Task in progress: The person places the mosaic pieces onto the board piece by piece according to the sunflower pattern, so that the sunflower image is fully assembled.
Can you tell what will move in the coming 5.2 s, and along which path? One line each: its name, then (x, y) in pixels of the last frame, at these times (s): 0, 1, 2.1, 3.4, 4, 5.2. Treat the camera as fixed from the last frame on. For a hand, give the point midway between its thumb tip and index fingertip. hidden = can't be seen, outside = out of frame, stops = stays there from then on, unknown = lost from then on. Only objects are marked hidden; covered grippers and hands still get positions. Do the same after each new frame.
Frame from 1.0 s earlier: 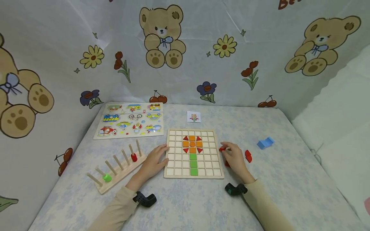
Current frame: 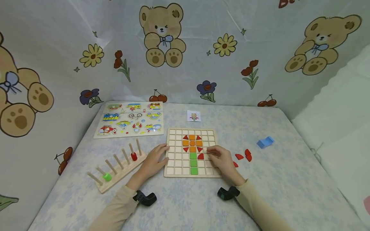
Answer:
red quarter-circle mosaic piece: (239, 157) (220, 156) (207, 156) (207, 156) (207, 156) hidden
red quarter-circle mosaic piece: hidden hidden (228, 162) (225, 159) (224, 161) (197, 164)
right hand: (210, 152) (220, 156) (230, 162) (227, 158) (227, 159) (200, 161)

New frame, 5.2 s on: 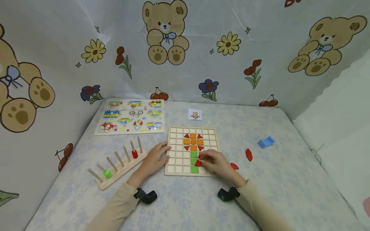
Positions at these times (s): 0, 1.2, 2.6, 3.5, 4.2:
red quarter-circle mosaic piece: (249, 152) (249, 152) (192, 149) (179, 154) (179, 154)
right hand: (202, 160) (208, 156) (193, 146) (189, 151) (245, 156)

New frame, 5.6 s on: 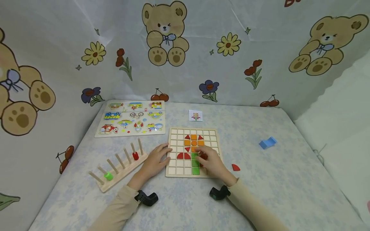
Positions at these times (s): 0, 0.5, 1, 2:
red quarter-circle mosaic piece: (235, 167) (236, 167) (237, 166) (211, 158)
right hand: (198, 155) (234, 164) (235, 164) (215, 158)

